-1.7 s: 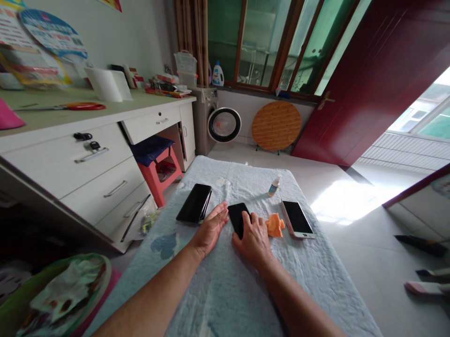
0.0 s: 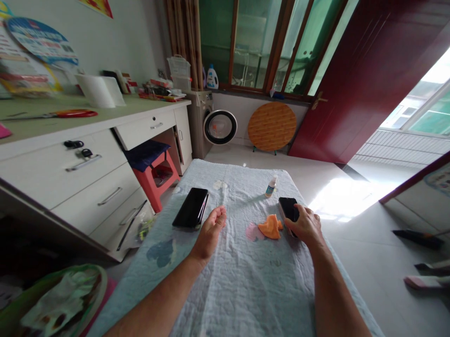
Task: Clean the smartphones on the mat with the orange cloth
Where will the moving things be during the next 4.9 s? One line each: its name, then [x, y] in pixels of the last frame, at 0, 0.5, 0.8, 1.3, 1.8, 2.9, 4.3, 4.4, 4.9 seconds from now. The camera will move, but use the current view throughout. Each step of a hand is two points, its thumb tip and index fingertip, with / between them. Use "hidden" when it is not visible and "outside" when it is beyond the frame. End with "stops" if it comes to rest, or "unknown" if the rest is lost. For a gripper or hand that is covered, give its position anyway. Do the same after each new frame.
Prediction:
black smartphone: [191, 207] [191, 204] [193, 205] [194, 205] [198, 201] [232, 223] [242, 231] stops
orange cloth: [271, 227] [271, 227] [271, 227] [271, 227] [271, 227] [264, 228] [247, 223] [244, 225] [241, 233]
right hand: [288, 218]/[295, 205] [259, 220]/[254, 214] [255, 222]/[251, 220] [254, 223]/[250, 221] [255, 223]/[250, 219] [271, 228]/[264, 222] [249, 226]/[244, 222] [247, 229]/[242, 225] [246, 236]/[239, 236]

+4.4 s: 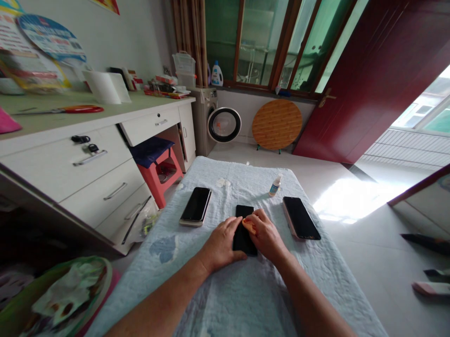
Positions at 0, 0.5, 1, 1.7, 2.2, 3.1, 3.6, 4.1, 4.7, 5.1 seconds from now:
orange cloth: [248, 225] [245, 232] [246, 225] [244, 227] [242, 226] [249, 215] [239, 225] [247, 215] [241, 216] [235, 222]
left hand: [246, 258]/[246, 218] [247, 260]/[242, 216] [245, 258]/[242, 215] [246, 259]/[242, 215] [247, 260]/[242, 215] [243, 258]/[242, 216] [246, 259]/[242, 215] [244, 255]/[242, 214] [244, 257]/[243, 215] [243, 256]/[238, 210]
right hand: [250, 228]/[245, 224] [249, 235]/[242, 235] [250, 228]/[245, 228] [249, 233]/[243, 227] [246, 229]/[243, 230] [251, 221]/[248, 220] [244, 229]/[239, 232] [252, 217]/[247, 218] [247, 219]/[242, 219] [241, 226]/[235, 225]

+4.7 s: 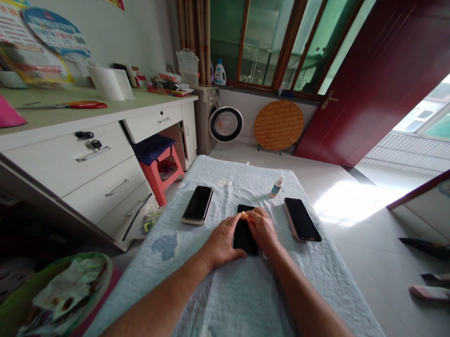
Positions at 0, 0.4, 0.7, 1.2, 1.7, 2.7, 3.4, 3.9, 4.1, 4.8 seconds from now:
orange cloth: [245, 216] [240, 222] [252, 214] [249, 216] [249, 217] [255, 207] [239, 204] [257, 205] [251, 204] [238, 215]
left hand: [245, 256]/[245, 215] [244, 255]/[240, 209] [244, 255]/[240, 210] [245, 255]/[241, 211] [245, 256]/[241, 211] [247, 255]/[246, 223] [249, 257]/[246, 225] [249, 256]/[245, 225] [248, 256]/[244, 225] [249, 254]/[241, 228]
right hand: [249, 219]/[243, 219] [242, 225]/[237, 224] [253, 214]/[250, 216] [251, 216]/[247, 214] [252, 220]/[248, 221] [257, 208]/[253, 209] [242, 203]/[238, 206] [260, 205]/[256, 208] [254, 203]/[249, 206] [241, 215]/[237, 217]

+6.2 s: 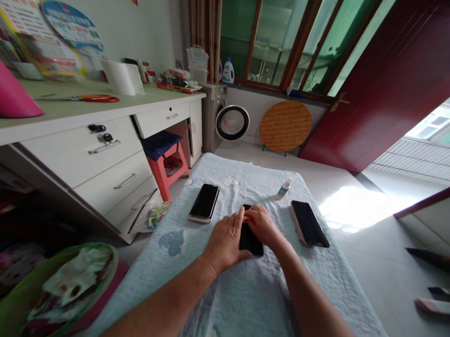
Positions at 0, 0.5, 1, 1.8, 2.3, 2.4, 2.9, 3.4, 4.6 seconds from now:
orange cloth: [247, 216] [244, 242] [250, 251] [246, 245] [260, 222] [261, 223] [263, 250] [266, 222] [262, 217]
left hand: [253, 255]/[246, 210] [245, 264]/[250, 217] [245, 258]/[252, 230] [244, 255]/[250, 225] [243, 256]/[250, 225] unknown
right hand: [247, 218]/[243, 222] [245, 244]/[243, 249] [257, 254]/[249, 256] [249, 247]/[244, 248] [263, 224]/[260, 223] [264, 225]/[260, 224] [267, 255]/[261, 251] [268, 219]/[266, 219] [262, 212]/[261, 215]

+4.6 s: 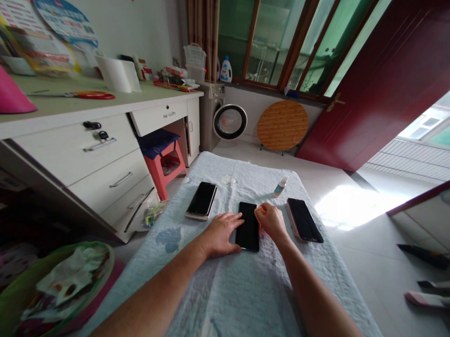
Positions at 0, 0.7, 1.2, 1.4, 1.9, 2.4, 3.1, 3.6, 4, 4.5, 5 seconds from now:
orange cloth: [259, 214] [259, 205] [260, 215] [260, 222] [261, 240] [263, 249] [256, 236] [258, 205] [255, 200] [245, 197] [244, 197]
left hand: [240, 253]/[246, 222] [240, 252]/[246, 222] [240, 252]/[246, 222] [239, 252]/[246, 222] [239, 252]/[246, 222] [240, 251]/[246, 221] [240, 251]/[246, 222] [246, 257]/[245, 222] stops
right hand: [259, 210]/[258, 212] [258, 205]/[257, 206] [258, 215]/[257, 214] [259, 219]/[257, 219] [260, 232]/[258, 235] [260, 240]/[258, 243] [258, 236]/[254, 239] [257, 207]/[256, 205] [256, 202]/[253, 203] [247, 201]/[243, 201] [246, 201]/[242, 203]

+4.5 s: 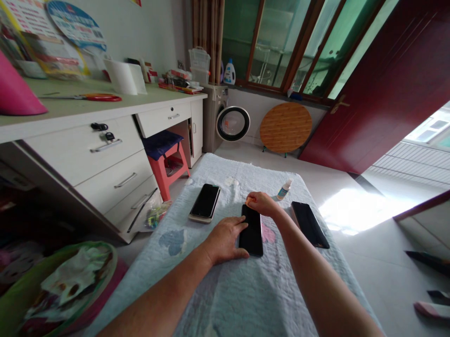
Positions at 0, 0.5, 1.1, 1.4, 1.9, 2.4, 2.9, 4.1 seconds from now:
orange cloth: [249, 199] [248, 200] [249, 200] [241, 201] [256, 201] [259, 201] [249, 216] hidden
left hand: [253, 259]/[250, 226] [252, 259]/[250, 226] [251, 259]/[250, 226] [250, 258]/[249, 226] [251, 258]/[249, 226] [251, 258]/[249, 227] [249, 258]/[245, 218] [247, 256]/[241, 206]
right hand: [250, 204]/[247, 204] [250, 203]/[246, 206] [252, 203]/[248, 206] [244, 202]/[241, 206] [258, 204]/[254, 207] [260, 202]/[258, 203] [253, 217]/[247, 219] [243, 214]/[240, 217]

